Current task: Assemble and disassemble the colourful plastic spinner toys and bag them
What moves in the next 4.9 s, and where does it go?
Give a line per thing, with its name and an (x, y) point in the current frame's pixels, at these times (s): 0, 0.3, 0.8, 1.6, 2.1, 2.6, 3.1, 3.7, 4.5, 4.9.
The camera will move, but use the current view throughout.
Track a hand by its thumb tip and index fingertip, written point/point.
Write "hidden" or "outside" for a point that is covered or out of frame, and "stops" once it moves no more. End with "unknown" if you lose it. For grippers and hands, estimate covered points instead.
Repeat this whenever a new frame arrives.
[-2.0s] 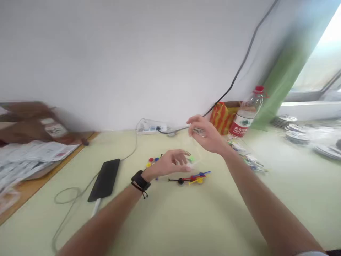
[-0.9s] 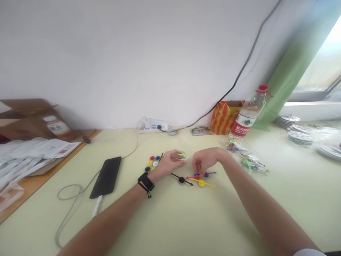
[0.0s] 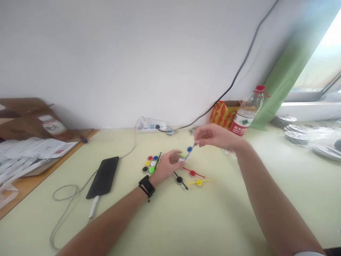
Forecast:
clear plastic zip bag: (183, 157) (184, 158) (181, 157) (182, 157) (180, 158) (180, 158) (180, 158) (178, 154) (178, 151) (177, 154)
blue arrow spinner: (190, 149) (189, 128) (179, 148) (183, 152) (181, 157) (183, 146) (183, 155) (180, 154) stops
left hand: (186, 164)/(183, 154) (187, 164)/(184, 154) (188, 165)/(184, 153) (189, 166)/(186, 156) (187, 166)/(186, 157) (187, 166)/(186, 155) (187, 165)/(186, 157) (185, 161)/(180, 148) (183, 159)/(179, 149) (180, 156)/(179, 150)
right hand: (197, 145)/(196, 144) (196, 124)/(197, 124) (184, 143)/(183, 145) (184, 145)/(184, 148) (183, 151)/(184, 155) (192, 140)/(188, 140) (190, 151)/(187, 152) (186, 147)/(187, 151) (186, 146)/(185, 150) (188, 157)/(189, 158)

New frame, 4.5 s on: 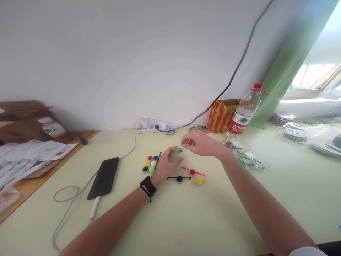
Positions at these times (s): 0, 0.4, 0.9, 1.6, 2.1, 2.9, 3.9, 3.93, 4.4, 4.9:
blue arrow spinner: (180, 150) (179, 152) (180, 154) (184, 157) (183, 157) hidden hidden hidden (182, 155) (182, 157)
red arrow spinner: (192, 172) (192, 172) (198, 175) (184, 136) (182, 151) (183, 156) (179, 156) stops
black arrow spinner: (179, 178) (179, 178) (179, 178) (179, 178) (179, 178) (179, 178) (179, 178) (179, 178) (174, 181) (188, 131)
left hand: (183, 158)/(179, 149) (180, 155)/(179, 150) (181, 156)/(179, 151) (185, 160)/(184, 154) (185, 162)/(183, 155) (185, 163)/(185, 157) (182, 160)/(181, 154) stops
right hand: (186, 146)/(185, 150) (188, 156)/(188, 157) (197, 174)/(193, 175) (186, 131)/(186, 134) (186, 142)/(183, 141) (182, 167)/(190, 159) (183, 155)/(186, 156) (183, 162)/(185, 162) (184, 181)/(185, 182) (191, 127)/(192, 128)

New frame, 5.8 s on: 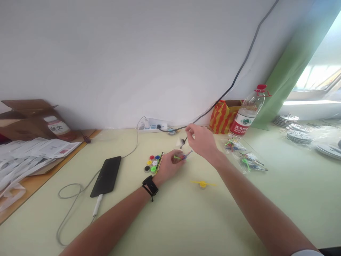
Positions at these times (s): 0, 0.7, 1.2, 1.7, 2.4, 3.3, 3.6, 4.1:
black arrow spinner: (183, 142) (190, 133) (178, 151) (181, 156) hidden hidden hidden hidden
yellow arrow spinner: (203, 184) (203, 184) (203, 184) (203, 184) (192, 176) (182, 146) (180, 152) (179, 154)
right hand: (190, 134)/(186, 134) (200, 122)/(194, 120) (188, 142)/(183, 138) (191, 137)/(187, 142) (192, 172)/(189, 175) (185, 139)/(182, 139) (182, 141)/(182, 139) (179, 137)/(181, 148)

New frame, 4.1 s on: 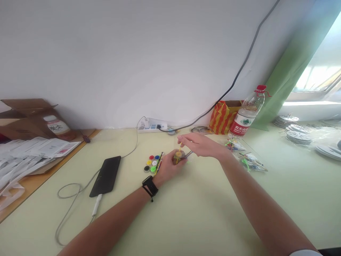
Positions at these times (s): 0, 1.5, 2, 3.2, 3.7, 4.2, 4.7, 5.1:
clear plastic zip bag: (180, 156) (182, 156) (182, 155) (182, 156) (183, 157) (184, 161) (190, 169) (186, 163)
left hand: (187, 160)/(185, 158) (187, 161)/(186, 156) (186, 161)/(186, 156) (187, 161)/(186, 157) (189, 159)/(188, 153) (184, 153)/(187, 152) (188, 155)/(192, 162) (183, 150)/(187, 148)
right hand: (179, 137)/(181, 148) (182, 140)/(190, 152) (183, 148)/(198, 154) (181, 139)/(190, 152) (182, 140)/(191, 155) (186, 148)/(189, 139) (191, 153)/(196, 147) (190, 155)/(192, 149)

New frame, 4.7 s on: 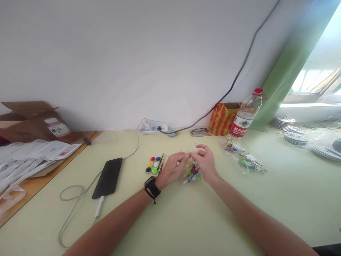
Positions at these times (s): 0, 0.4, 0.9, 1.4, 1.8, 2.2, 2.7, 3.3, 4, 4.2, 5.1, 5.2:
clear plastic zip bag: (191, 170) (187, 164) (188, 167) (188, 165) (184, 165) stops
left hand: (189, 156)/(193, 163) (184, 152)/(188, 150) (183, 151)/(188, 153) (187, 153)/(188, 154) (183, 150)/(184, 151) (178, 151)/(179, 147) (179, 152)/(178, 147) (182, 153)/(181, 153) (183, 154)/(183, 154) (181, 153)/(181, 153) (179, 153)/(179, 150) (179, 153)/(178, 150)
right hand: (191, 154)/(197, 148) (191, 156)/(193, 150) (194, 157)/(195, 153) (191, 154)/(193, 153) (190, 152)/(191, 151) (195, 150)/(192, 148) (193, 152)/(192, 146) (191, 152)/(191, 154) (192, 152)/(190, 153) (191, 156)/(189, 151) stops

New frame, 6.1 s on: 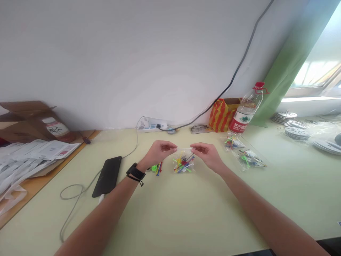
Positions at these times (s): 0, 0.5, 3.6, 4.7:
clear plastic zip bag: (184, 161) (184, 161) (218, 142) (218, 142)
pile of colourful spinner discs and arrows: (156, 168) (156, 168) (156, 168) (185, 164)
left hand: (178, 151)/(177, 149) (177, 152)/(177, 153) (151, 172)/(156, 151) (176, 157)/(175, 150)
right hand: (192, 151)/(190, 148) (193, 150)/(192, 151) (203, 146)/(203, 145) (186, 160)/(183, 155)

